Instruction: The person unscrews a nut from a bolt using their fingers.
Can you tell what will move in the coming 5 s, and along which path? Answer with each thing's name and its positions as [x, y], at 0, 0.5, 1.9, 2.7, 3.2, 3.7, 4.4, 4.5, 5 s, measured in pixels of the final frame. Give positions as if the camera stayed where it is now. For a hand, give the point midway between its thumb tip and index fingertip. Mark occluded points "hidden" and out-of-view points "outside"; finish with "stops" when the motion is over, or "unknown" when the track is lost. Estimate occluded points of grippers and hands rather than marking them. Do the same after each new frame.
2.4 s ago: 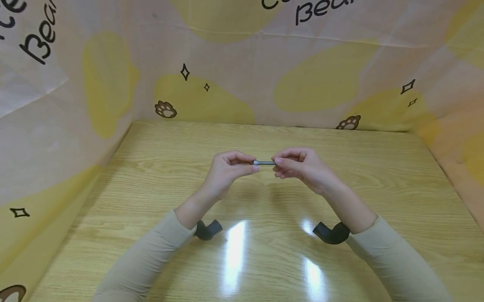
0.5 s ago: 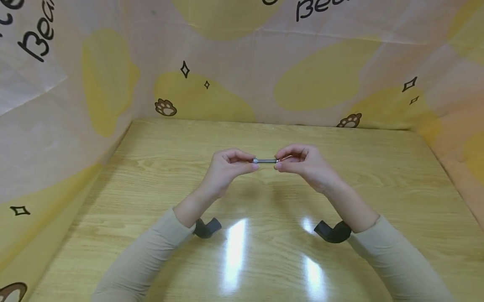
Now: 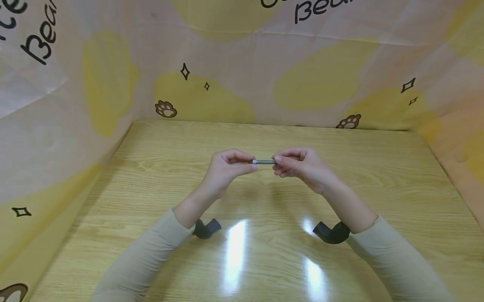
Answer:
silver hex nut: [276, 162] [276, 163] [277, 162] [282, 163] [286, 165] [289, 165] [293, 171] stops
right hand: [271, 161] [271, 161] [274, 163] [276, 165] [280, 167] [282, 168] [287, 174] stops

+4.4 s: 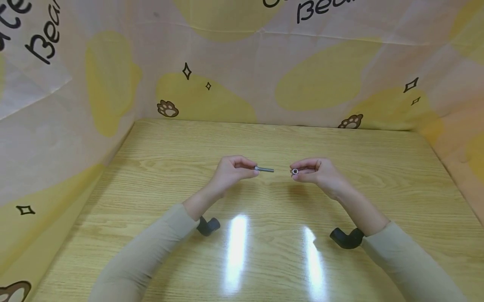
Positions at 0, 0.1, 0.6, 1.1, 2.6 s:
silver hex nut: [295, 171] [295, 172] [293, 173] [294, 174] [288, 178]
left hand: [254, 170] [255, 170] [254, 170] [256, 172] [259, 179]

